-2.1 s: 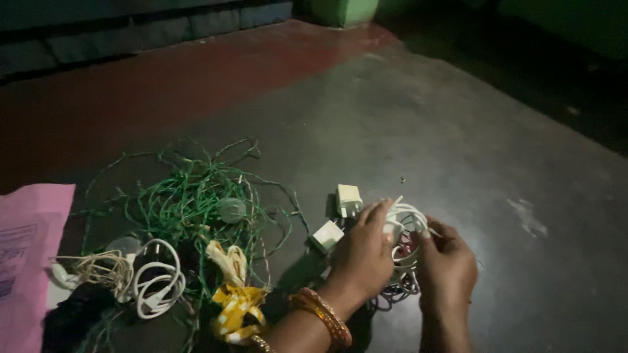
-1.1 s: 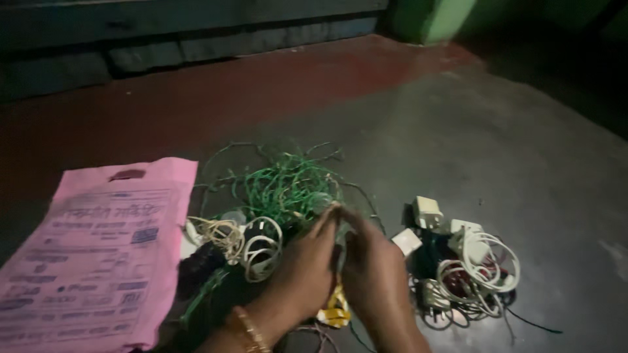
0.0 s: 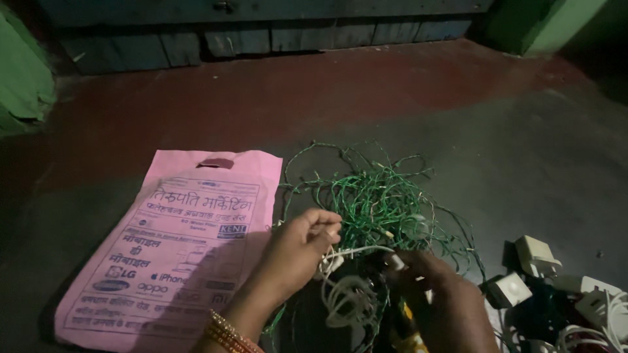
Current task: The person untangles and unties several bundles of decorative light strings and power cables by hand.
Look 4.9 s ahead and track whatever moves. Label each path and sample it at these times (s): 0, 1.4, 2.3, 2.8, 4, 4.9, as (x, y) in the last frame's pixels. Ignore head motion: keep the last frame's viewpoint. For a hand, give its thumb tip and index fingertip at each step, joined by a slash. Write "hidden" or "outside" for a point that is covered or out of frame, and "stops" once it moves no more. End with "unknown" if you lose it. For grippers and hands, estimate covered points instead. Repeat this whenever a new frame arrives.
white USB cable: (350, 289) (380, 273) (409, 253) (406, 280) (383, 253) (384, 258)
beige tangled earphone bundle: (329, 261) (353, 284) (325, 212) stops
left hand: (341, 231)/(342, 222) (367, 237)/(368, 234) (396, 281)/(395, 266) (393, 303)/(402, 287) (360, 237)/(354, 238) (367, 236)/(361, 234)
right hand: (402, 287)/(393, 263) (391, 288)/(392, 271) (422, 274)/(421, 261) (443, 259)/(463, 229) (423, 283)/(424, 259) (492, 272)/(478, 272)

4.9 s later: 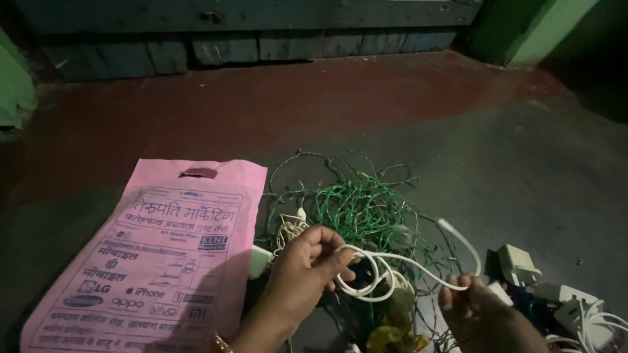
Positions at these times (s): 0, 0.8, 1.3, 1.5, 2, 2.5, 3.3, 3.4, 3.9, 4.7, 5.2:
white USB cable: (371, 273) (392, 282) (377, 266) (350, 260) (364, 295) (391, 279) (319, 235) (351, 258) (333, 221) (311, 242) (300, 251)
yellow and white cloth rag: (395, 329) (395, 329) (395, 329) (395, 329) (395, 329) (395, 329) (395, 329) (395, 329) (395, 329) (395, 329) (388, 307)
left hand: (350, 252)/(345, 250) (380, 319)/(381, 264) (351, 267)/(362, 248) (313, 233)/(318, 221) (356, 263)/(368, 261) (374, 286)/(380, 270) (298, 211)/(271, 172) (352, 245)/(343, 200) (299, 223)/(312, 227) (350, 281)/(359, 285) (337, 277)/(340, 272)
right hand: (478, 286)/(464, 286) (474, 282)/(468, 279) (506, 277)/(500, 264) (535, 287)/(533, 287) (432, 279)/(457, 248) (428, 275)/(415, 277) (418, 269)/(420, 264) (401, 280)/(402, 262) (405, 285)/(406, 276) (398, 305)/(400, 280) (375, 311)/(389, 308)

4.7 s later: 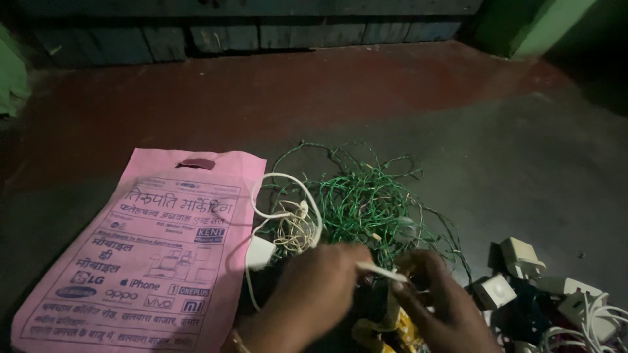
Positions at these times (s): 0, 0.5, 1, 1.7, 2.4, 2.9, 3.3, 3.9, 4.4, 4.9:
white USB cable: (309, 230) (299, 240) (291, 208) (299, 211) (303, 208) (307, 217) (303, 215) (300, 229) (298, 240) (293, 237)
yellow and white cloth rag: (391, 324) (389, 297) (468, 264) (409, 277) (394, 265) (404, 277) (414, 305) (414, 306) (430, 305) (495, 279)
left hand: (351, 270)/(359, 275) (337, 266)/(340, 261) (355, 249)/(356, 234) (393, 284)/(401, 265) (393, 263)/(396, 247) (397, 287)/(393, 291) (366, 252)/(363, 270) (386, 277)/(377, 303) (418, 281)/(402, 307) (384, 252)/(375, 275)
right hand: (398, 295)/(399, 269) (373, 300)/(386, 296) (487, 286)/(479, 260) (423, 297)/(422, 272) (403, 266)/(400, 249) (415, 268)/(404, 270) (449, 247)/(434, 274) (452, 245)/(438, 276) (473, 244)/(440, 283) (567, 257)/(512, 255)

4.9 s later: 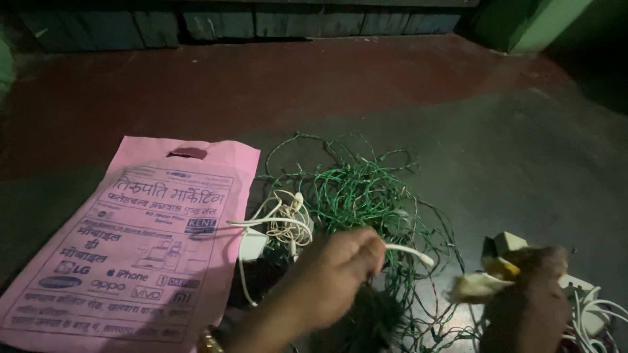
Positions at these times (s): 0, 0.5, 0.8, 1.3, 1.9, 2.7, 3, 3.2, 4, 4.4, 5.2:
white USB cable: (289, 230) (287, 232) (289, 235) (288, 219) (287, 216) (287, 207) (287, 206) (287, 206) (290, 211) (286, 211) (289, 216)
yellow and white cloth rag: (496, 275) (407, 260) (417, 263) (395, 269) (426, 263) (412, 266) (380, 264) (399, 261) (397, 269) (390, 264) (431, 258)
left hand: (381, 246)/(372, 270) (376, 241)/(372, 271) (386, 256)/(383, 282) (380, 265)/(376, 281) (377, 261)/(368, 278) (375, 251)/(368, 267) (363, 245)/(366, 259) (365, 250)/(367, 264) (372, 253)/(373, 261) (359, 255)/(372, 259) (391, 258)/(383, 272)
right hand: (567, 253)/(511, 251) (411, 258)/(404, 250) (413, 260)/(417, 252) (401, 288)/(400, 247) (422, 294)/(424, 245) (407, 294)/(403, 246) (392, 272)/(390, 231) (408, 272)/(400, 224) (393, 282)/(395, 229) (396, 280)/(394, 229) (429, 273)/(427, 251)

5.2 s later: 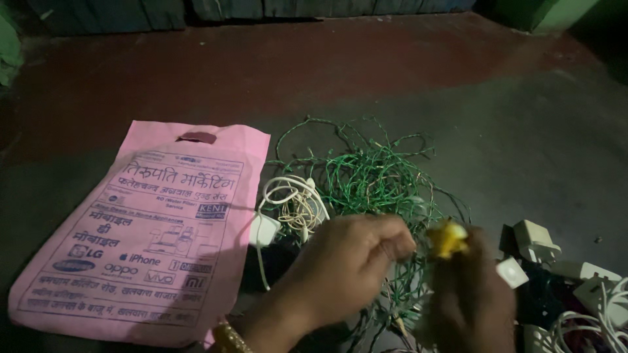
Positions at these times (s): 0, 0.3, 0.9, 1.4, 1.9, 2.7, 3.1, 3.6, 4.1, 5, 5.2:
white USB cable: (299, 198) (301, 203) (307, 205) (320, 198) (318, 198) (310, 208) (306, 216) (301, 238) (395, 232) (383, 237) (390, 227)
yellow and white cloth rag: (446, 242) (462, 235) (465, 230) (451, 233) (460, 229) (511, 226) (535, 277) (417, 230) (428, 233) (409, 229) (434, 226)
left hand: (407, 241)/(397, 256) (413, 245)/(410, 259) (425, 262)/(410, 278) (398, 256)/(406, 267) (410, 263)/(409, 274) (401, 243)/(406, 259) (395, 247)/(403, 262) (395, 272)/(398, 271) (388, 225)/(382, 240) (389, 231)/(379, 244) (370, 216)/(373, 227)
right hand: (444, 258)/(442, 235) (464, 248)/(458, 237) (465, 241)/(458, 229) (450, 237)/(457, 226) (461, 232)/(459, 226) (514, 236)/(497, 224) (553, 239)/(540, 229) (415, 239)/(422, 220) (432, 243)/(438, 225) (423, 249)/(419, 229) (446, 245)/(449, 225)

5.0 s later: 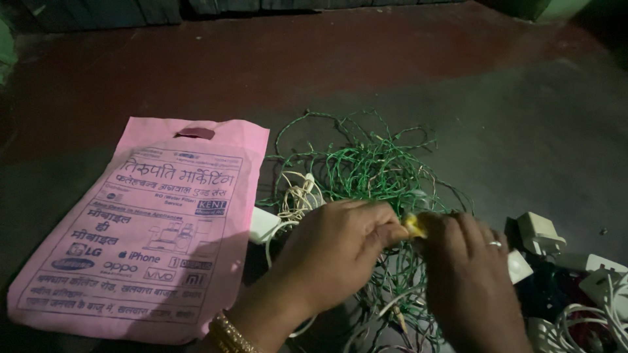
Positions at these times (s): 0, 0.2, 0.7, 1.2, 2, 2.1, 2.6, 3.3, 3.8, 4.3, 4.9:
white USB cable: (388, 235) (395, 225) (393, 227) (400, 221) (401, 233) (403, 233) (407, 231) (413, 233) (413, 233) (424, 234) (423, 220)
yellow and white cloth rag: (414, 227) (440, 224) (460, 213) (429, 221) (410, 225) (411, 228) (418, 228) (418, 226) (417, 226) (438, 225) (445, 222)
left hand: (395, 229)/(384, 243) (374, 214)/(377, 226) (374, 227)/(373, 229) (385, 216)/(386, 238) (405, 228)/(393, 249) (410, 235)/(399, 251) (406, 228)/(399, 247) (416, 227)/(409, 246) (413, 226)/(407, 245) (417, 235)/(411, 259) (411, 217)/(407, 252)
right hand: (429, 247)/(425, 226) (452, 243)/(456, 222) (449, 239)/(466, 213) (443, 252)/(445, 218) (424, 255)/(429, 221) (426, 259)/(429, 222) (428, 252)/(432, 223) (423, 252)/(432, 216) (423, 253)/(430, 224) (444, 249)/(448, 223) (445, 244)/(454, 211)

